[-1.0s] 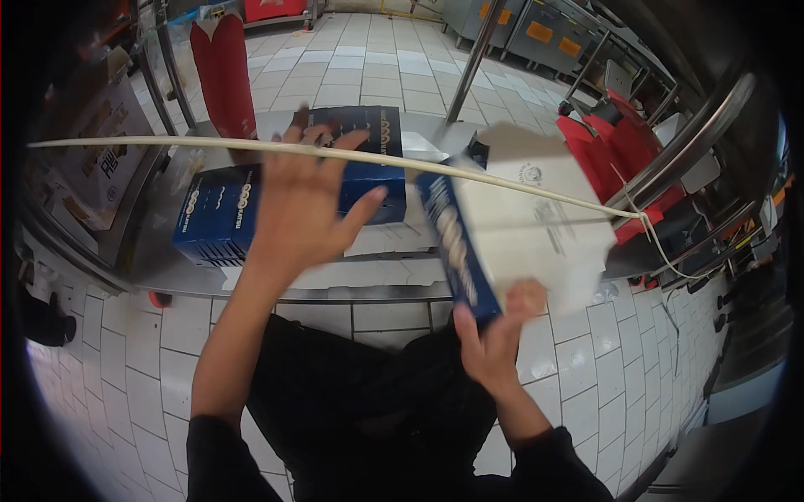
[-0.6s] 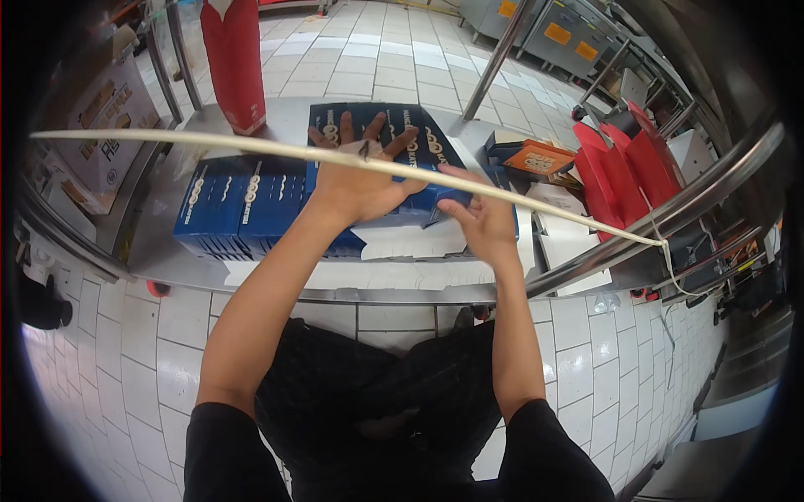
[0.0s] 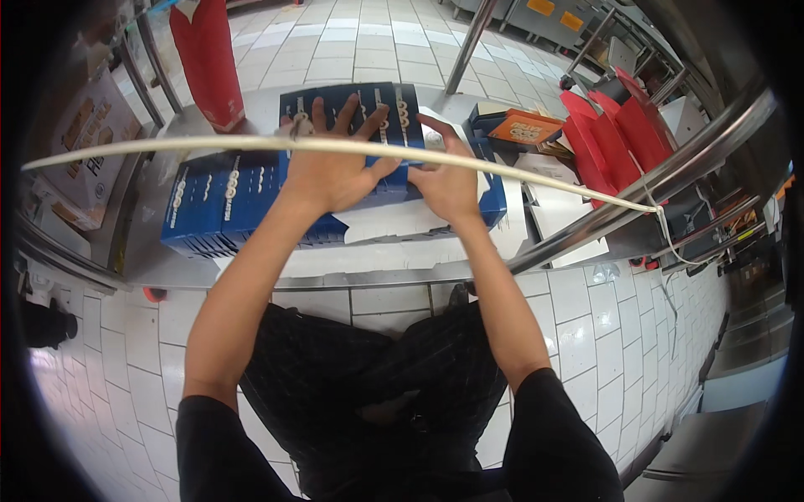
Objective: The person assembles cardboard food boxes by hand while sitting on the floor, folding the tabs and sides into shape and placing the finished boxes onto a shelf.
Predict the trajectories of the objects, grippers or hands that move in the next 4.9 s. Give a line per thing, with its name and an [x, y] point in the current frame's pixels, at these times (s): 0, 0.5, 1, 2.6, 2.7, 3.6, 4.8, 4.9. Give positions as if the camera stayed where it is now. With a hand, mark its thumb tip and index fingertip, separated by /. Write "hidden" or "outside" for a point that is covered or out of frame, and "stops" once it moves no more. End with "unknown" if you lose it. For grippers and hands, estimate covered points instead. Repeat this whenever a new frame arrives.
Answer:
blue and white cardboard food box: [421, 169] [432, 154] stops
flat blue, orange and white box blank: [562, 220] [562, 220] [562, 220] [562, 220] [562, 220] [562, 220] [586, 219] [580, 212]
left hand: [397, 162]/[380, 110] [406, 110]/[384, 78] [399, 119]/[380, 91] unknown
right hand: [413, 177]/[424, 135] [447, 143]/[441, 112] [408, 102]/[403, 90] unknown

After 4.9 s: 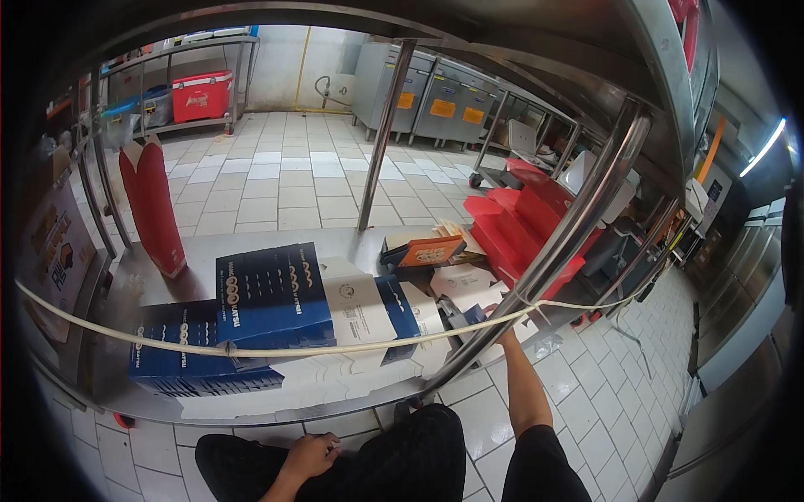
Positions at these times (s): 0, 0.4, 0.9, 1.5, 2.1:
flat blue, orange and white box blank: [492, 312] [480, 298] [389, 463] [168, 481] [205, 475]
left hand: [339, 450]/[336, 443] [337, 450]/[334, 443] outside [198, 493]/[201, 481] [250, 479]/[234, 462]
right hand: [474, 327]/[481, 319] [489, 324]/[489, 315] outside outside/[233, 497] [288, 467]/[263, 452]

